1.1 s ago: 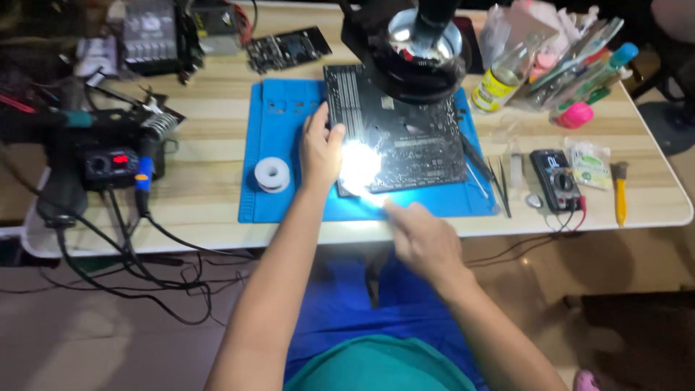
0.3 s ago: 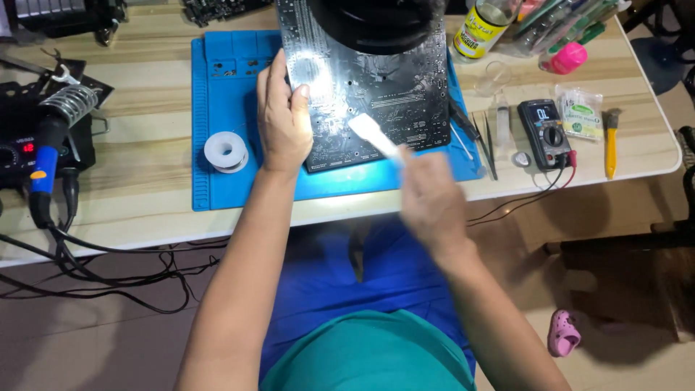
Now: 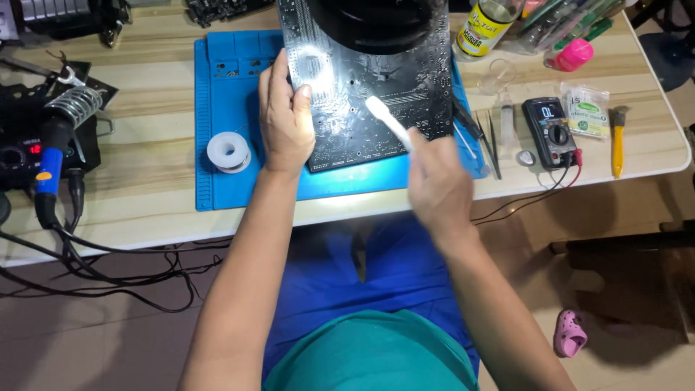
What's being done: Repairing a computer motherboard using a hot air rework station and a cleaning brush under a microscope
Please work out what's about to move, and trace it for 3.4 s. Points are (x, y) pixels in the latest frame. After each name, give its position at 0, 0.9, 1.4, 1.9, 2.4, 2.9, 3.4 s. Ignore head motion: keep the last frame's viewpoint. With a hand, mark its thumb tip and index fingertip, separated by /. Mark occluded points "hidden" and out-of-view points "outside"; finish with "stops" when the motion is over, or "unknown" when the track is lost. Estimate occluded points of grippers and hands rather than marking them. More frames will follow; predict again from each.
black computer motherboard: (369, 74) (370, 74) (373, 75) (370, 79) (371, 85) stops
white toothbrush: (399, 129) (426, 149) (389, 164) (405, 166) (447, 164) (441, 164) (345, 175)
left hand: (303, 89)/(282, 53) (304, 89)/(282, 53) (304, 88)/(284, 52) (303, 89)/(283, 56) (301, 90)/(282, 61) (294, 93)/(281, 66) (288, 92)/(281, 67)
right hand: (415, 160)/(406, 135) (443, 178)/(436, 154) (418, 191)/(407, 165) (428, 193)/(423, 167) (461, 186)/(455, 165) (461, 191)/(451, 169) (373, 191)/(364, 176)

